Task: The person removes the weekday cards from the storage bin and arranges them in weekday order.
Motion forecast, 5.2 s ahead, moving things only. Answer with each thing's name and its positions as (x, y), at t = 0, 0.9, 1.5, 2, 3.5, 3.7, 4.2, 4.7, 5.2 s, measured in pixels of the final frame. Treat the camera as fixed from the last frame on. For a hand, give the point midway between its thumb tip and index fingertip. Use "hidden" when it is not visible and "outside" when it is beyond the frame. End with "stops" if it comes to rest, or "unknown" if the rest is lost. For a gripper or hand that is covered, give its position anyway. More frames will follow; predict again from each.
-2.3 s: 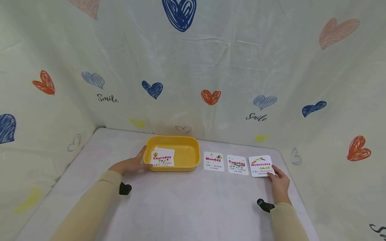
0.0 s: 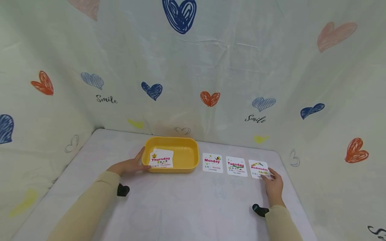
right hand: (266, 174) (231, 163) (204, 156) (187, 158) (168, 159) stops

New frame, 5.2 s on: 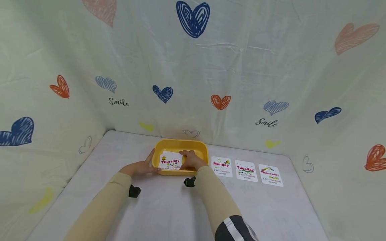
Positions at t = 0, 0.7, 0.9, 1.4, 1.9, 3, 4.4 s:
Thursday card: (171, 161) (172, 161) (173, 161) (175, 160) (176, 160) (195, 159) (223, 186)
right hand: (176, 162) (177, 162) (179, 161) (181, 158) (182, 156) (201, 153) (230, 181)

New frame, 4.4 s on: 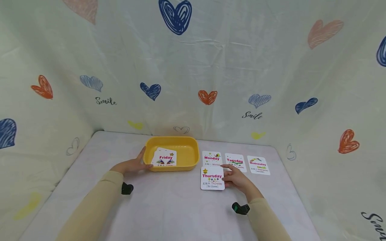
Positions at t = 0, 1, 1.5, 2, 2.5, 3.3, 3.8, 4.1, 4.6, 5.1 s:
right hand: (220, 174) (222, 179) (223, 178) (213, 173) (198, 171) (172, 157) (168, 157) (167, 159) stops

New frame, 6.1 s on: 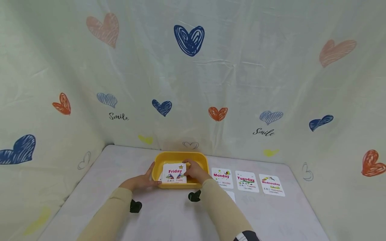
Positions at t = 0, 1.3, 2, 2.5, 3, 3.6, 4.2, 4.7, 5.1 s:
Friday card: (174, 173) (188, 166) (204, 172) (218, 178) (230, 184) (243, 196) (251, 203) stops
right hand: (180, 170) (194, 158) (210, 164) (224, 171) (237, 177) (251, 189) (259, 198) stops

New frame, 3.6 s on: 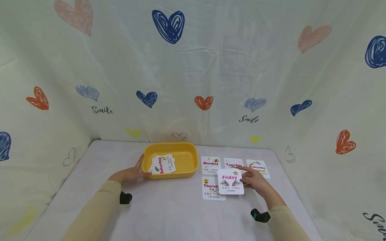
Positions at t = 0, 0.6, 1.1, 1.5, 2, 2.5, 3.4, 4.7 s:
Friday card: (230, 181) (238, 188) stops
right hand: (238, 175) (246, 182) (247, 184) (247, 185) (249, 185) (247, 181) (203, 174) (173, 163)

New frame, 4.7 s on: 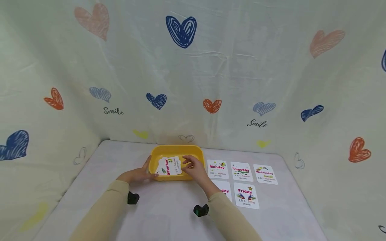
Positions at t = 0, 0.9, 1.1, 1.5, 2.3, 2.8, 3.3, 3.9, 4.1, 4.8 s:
Saturday card: (170, 166) (170, 166) (170, 166) (170, 166) (170, 166) (171, 167) (170, 167) (170, 166) (170, 164) (181, 157)
right hand: (180, 164) (172, 164) (172, 165) (173, 166) (174, 166) (175, 167) (176, 166) (176, 161) (177, 158) (192, 156)

